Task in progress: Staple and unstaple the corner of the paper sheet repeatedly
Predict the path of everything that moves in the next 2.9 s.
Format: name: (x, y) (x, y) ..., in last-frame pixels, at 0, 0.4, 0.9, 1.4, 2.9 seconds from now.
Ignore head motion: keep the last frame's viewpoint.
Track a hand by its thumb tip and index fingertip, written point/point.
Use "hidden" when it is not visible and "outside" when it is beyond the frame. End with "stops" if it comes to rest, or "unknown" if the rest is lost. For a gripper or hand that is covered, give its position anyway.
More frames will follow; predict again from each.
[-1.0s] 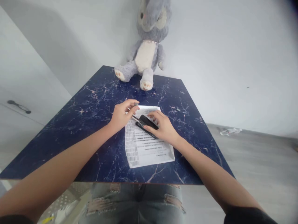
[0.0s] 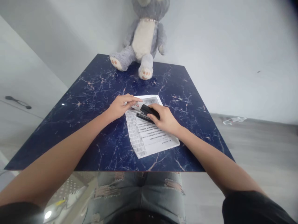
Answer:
black stapler: (149, 114) (148, 113) (148, 114) (148, 114) (142, 119)
left hand: (138, 103)/(141, 103) (139, 109)/(140, 105) (139, 114)/(138, 112) (138, 113)/(138, 112) (135, 116)/(136, 109)
right hand: (149, 115)/(147, 111) (149, 115)/(147, 111) (149, 115)/(146, 112) (149, 116)/(146, 111) (142, 121)/(139, 115)

